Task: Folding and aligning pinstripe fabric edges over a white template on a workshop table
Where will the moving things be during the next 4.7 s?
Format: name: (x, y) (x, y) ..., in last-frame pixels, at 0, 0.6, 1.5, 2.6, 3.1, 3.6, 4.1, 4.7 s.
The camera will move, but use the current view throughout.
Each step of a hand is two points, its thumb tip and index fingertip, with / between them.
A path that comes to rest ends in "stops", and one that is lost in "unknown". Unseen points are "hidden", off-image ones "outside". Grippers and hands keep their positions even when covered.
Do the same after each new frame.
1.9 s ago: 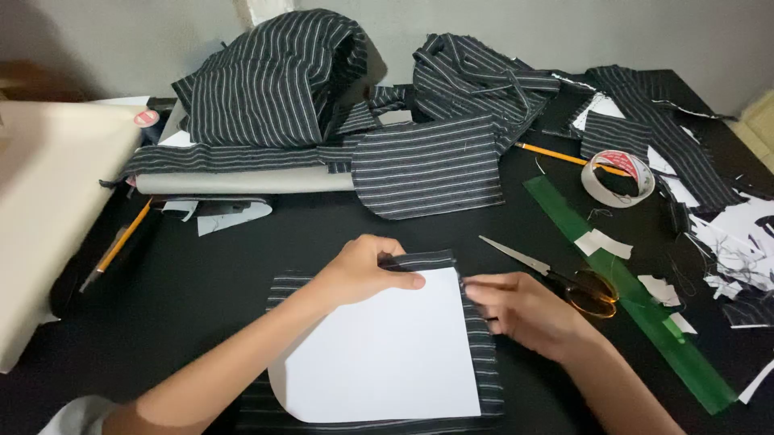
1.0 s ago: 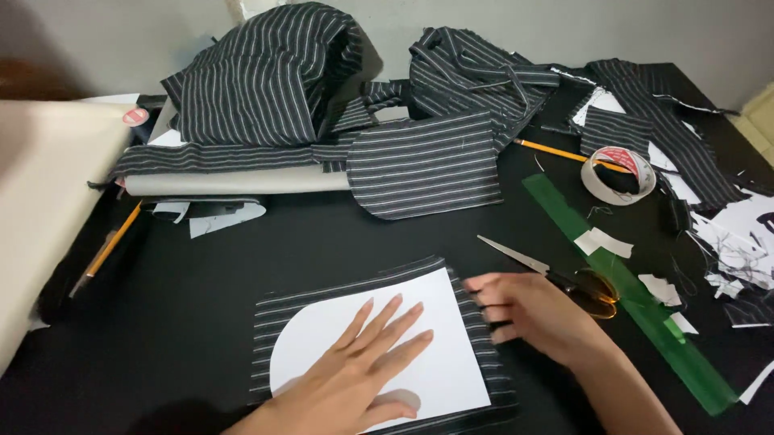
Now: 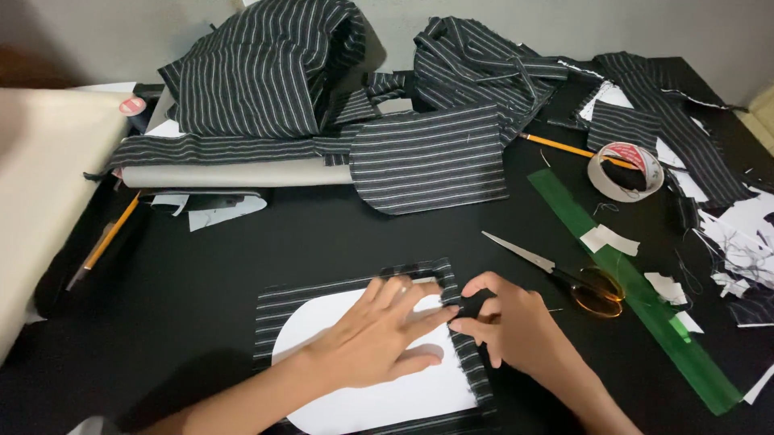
pinstripe fabric piece with white template: (373, 353) (371, 350) (368, 345) (364, 333) stops
right hand: (457, 326)/(464, 305) (471, 405)/(492, 340) (465, 412)/(453, 364) (444, 265)/(444, 264) (444, 269)/(443, 269) (443, 270)/(446, 269) (443, 273)/(447, 263) (446, 273)/(447, 262)

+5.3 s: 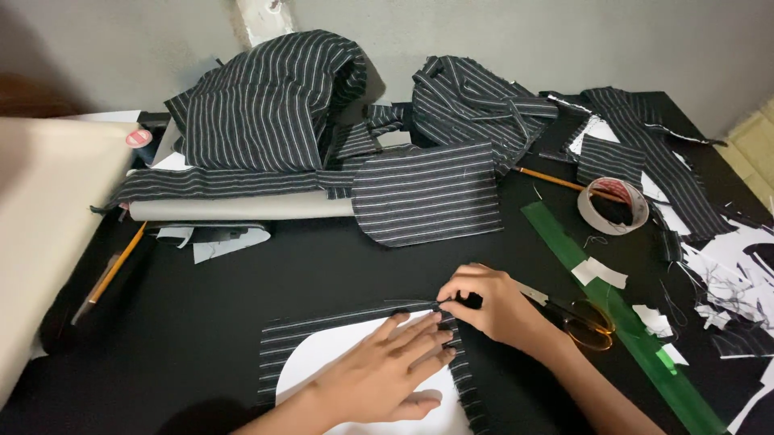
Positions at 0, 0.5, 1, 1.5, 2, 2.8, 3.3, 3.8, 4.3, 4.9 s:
right hand: (443, 305)/(441, 304) (449, 309)/(447, 310) (455, 313)/(451, 316) (463, 319)/(454, 318) (474, 331)/(449, 318) (461, 317)/(454, 315) (457, 316)/(457, 316) (465, 322)/(454, 319) (477, 327)/(453, 322) (457, 346)/(452, 318)

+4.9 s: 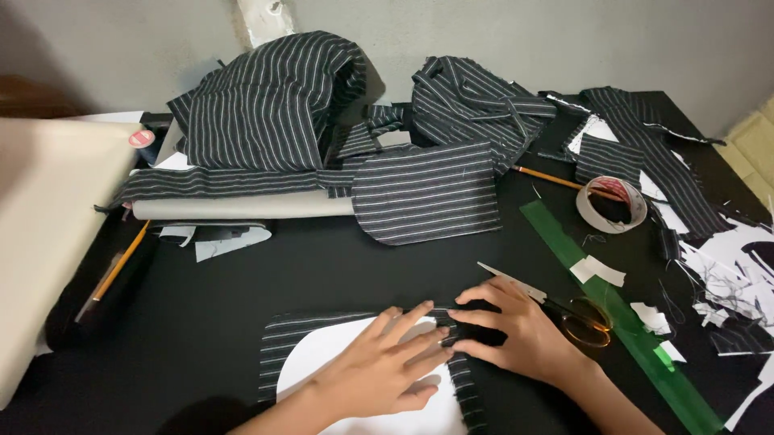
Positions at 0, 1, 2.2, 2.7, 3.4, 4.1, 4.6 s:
pinstripe fabric piece with white template: (368, 375) (367, 374) (368, 375) (372, 365) (470, 209) (445, 231) (453, 219)
left hand: (441, 386)/(450, 352) (437, 387)/(448, 348) (439, 391)/(450, 348) (444, 289)/(451, 276) (491, 105)/(487, 109) (454, 172)/(450, 166) (452, 174)/(440, 169)
right hand: (455, 342)/(450, 314) (452, 363)/(453, 316) (446, 310)/(454, 308) (465, 298)/(486, 270) (535, 119)/(520, 102) (482, 179)/(474, 161) (474, 176)/(492, 168)

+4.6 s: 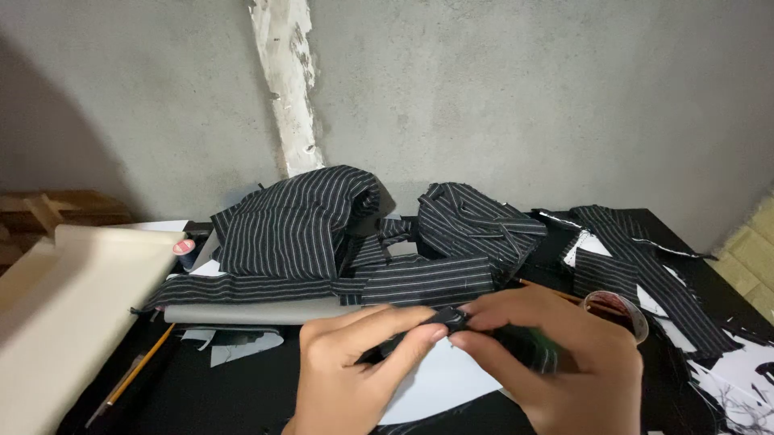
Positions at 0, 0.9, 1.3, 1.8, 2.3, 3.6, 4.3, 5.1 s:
pinstripe fabric piece with white template: (441, 369) (440, 373) (436, 377) (437, 373) (436, 374) (435, 372) (467, 325) (432, 384)
left hand: (440, 327)/(430, 320) (440, 327)/(434, 324) (441, 330)/(429, 320) (426, 316)/(426, 313) (431, 323)/(426, 310) (437, 328)/(433, 304) (365, 332)/(382, 327) (437, 333)/(429, 322)
right hand: (457, 331)/(471, 326) (460, 325)/(463, 325) (459, 323)/(484, 294) (465, 327)/(453, 310) (452, 331)/(453, 317) (455, 308)/(453, 316) unknown

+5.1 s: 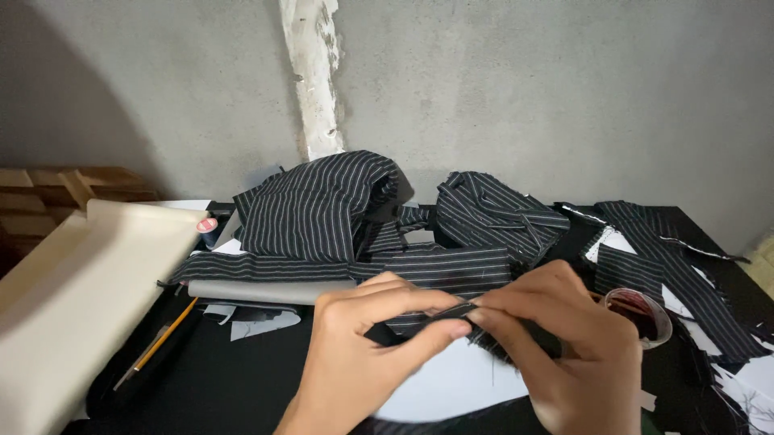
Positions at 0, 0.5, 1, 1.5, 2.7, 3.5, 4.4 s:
pinstripe fabric piece with white template: (457, 369) (446, 371) (411, 324) (416, 331) (440, 366) (464, 323) (457, 311)
thin metal sewing pin: hidden outside outside outside hidden hidden (446, 306)
left hand: (465, 319)/(457, 308) (441, 295)/(439, 293) (389, 256)/(384, 250) (399, 262)/(396, 263) (438, 305)/(427, 310) (451, 311)/(441, 327) (429, 302)/(434, 303)
right hand: (480, 308)/(476, 306) (505, 285)/(498, 267) outside/(576, 433) outside (484, 324)/(481, 319) (470, 324)/(504, 369) (463, 323)/(458, 343)

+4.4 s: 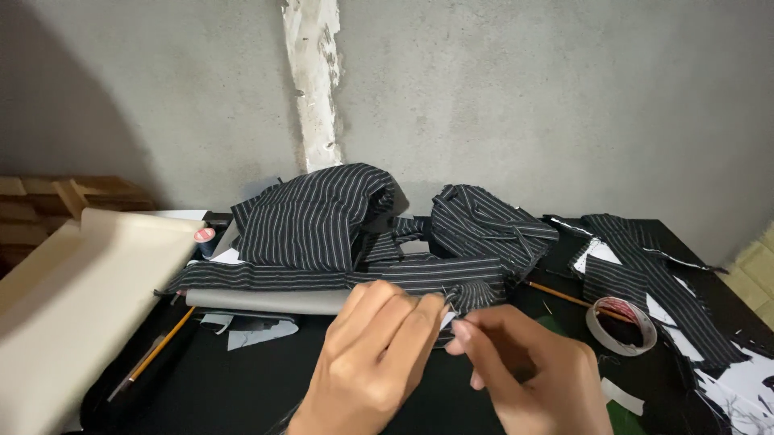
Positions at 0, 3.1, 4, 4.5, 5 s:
pinstripe fabric piece with white template: (457, 314) (458, 416) (464, 388) stops
thin metal sewing pin: (451, 306) (497, 363) (509, 310) (502, 302) (495, 307)
left hand: (433, 304)/(437, 305) (465, 342)/(454, 352) (465, 336)/(464, 334) (465, 332)/(464, 323) (462, 328)/(459, 325)
right hand: (461, 327)/(456, 347) (627, 252)/(596, 259) (491, 335)/(482, 337) (490, 329)/(481, 324) (484, 331)/(475, 331)

